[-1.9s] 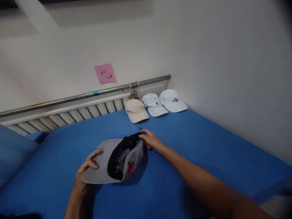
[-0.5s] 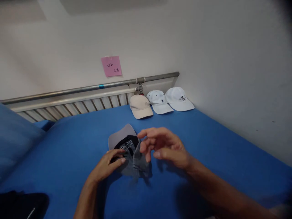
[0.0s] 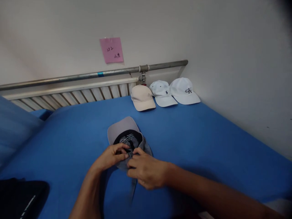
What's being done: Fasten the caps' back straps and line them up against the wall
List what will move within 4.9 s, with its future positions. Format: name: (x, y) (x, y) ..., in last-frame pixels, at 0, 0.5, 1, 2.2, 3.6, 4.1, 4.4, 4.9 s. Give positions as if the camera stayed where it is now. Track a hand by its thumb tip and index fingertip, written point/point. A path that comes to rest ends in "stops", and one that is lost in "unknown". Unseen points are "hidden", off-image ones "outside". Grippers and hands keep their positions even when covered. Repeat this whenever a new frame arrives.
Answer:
left hand: (129, 155)/(131, 148) (126, 156)/(128, 151) (129, 153)/(127, 152) (130, 154)/(131, 154) (130, 156)/(128, 154) stops
right hand: (136, 178)/(131, 178) (148, 137)/(145, 137) (140, 133)/(131, 140) (133, 153)/(134, 154) (135, 153)/(134, 150) (136, 152)/(133, 150) (135, 156)/(133, 152) (133, 158)/(133, 155)

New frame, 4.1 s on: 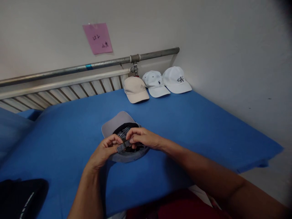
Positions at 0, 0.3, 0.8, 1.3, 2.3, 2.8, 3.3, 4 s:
left hand: (123, 146)/(122, 143) (124, 147)/(122, 144) (123, 147)/(122, 144) (125, 146)/(120, 144) (124, 149)/(125, 149) (126, 146)/(125, 145) (130, 151)/(129, 151) (130, 153)/(128, 149)
right hand: (130, 141)/(127, 139) (130, 145)/(127, 142) (127, 147)/(127, 144) (126, 150)/(122, 143) (127, 142)/(126, 141) (128, 143)/(129, 141) (132, 149)/(130, 148) (132, 148)/(131, 146)

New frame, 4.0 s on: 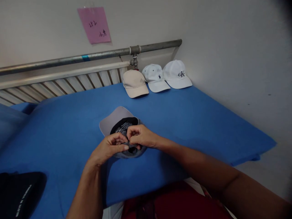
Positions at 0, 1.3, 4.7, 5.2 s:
gray baseball cap with lettering: (122, 131) (121, 129) (120, 136) (121, 137)
left hand: (129, 146)/(126, 143) (125, 140)/(121, 138) (121, 154)/(122, 147) (119, 147)/(120, 144)
right hand: (130, 142)/(130, 140) (127, 142)/(123, 138) unknown

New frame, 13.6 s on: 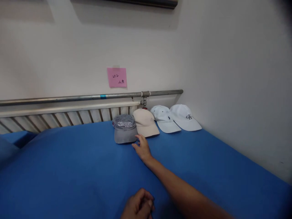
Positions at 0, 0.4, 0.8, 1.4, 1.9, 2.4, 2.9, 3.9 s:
dark navy baseball cap: outside outside outside outside hidden outside (131, 198) (138, 186)
left hand: (152, 199)/(153, 202) (152, 201)/(153, 203) (152, 199)/(154, 202) (132, 195)/(135, 193) outside unknown
right hand: (133, 144)/(134, 136) (132, 142)/(128, 136) (133, 143)/(128, 139) (141, 176)/(138, 177) (142, 188)/(139, 189) (143, 188)/(140, 189) (164, 170)/(153, 163) (157, 178)/(153, 162)

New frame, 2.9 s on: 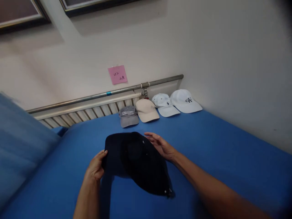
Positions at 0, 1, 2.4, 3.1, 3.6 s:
dark navy baseball cap: (136, 162) (139, 151) (132, 153) stops
left hand: (108, 153)/(107, 151) (144, 177)/(145, 166) (127, 157)/(128, 158) (129, 158)/(130, 157) (131, 157)/(132, 159)
right hand: (151, 136)/(145, 134) (152, 146)/(150, 137) (150, 140)/(147, 140) (160, 131)/(160, 129) (143, 144)/(141, 148)

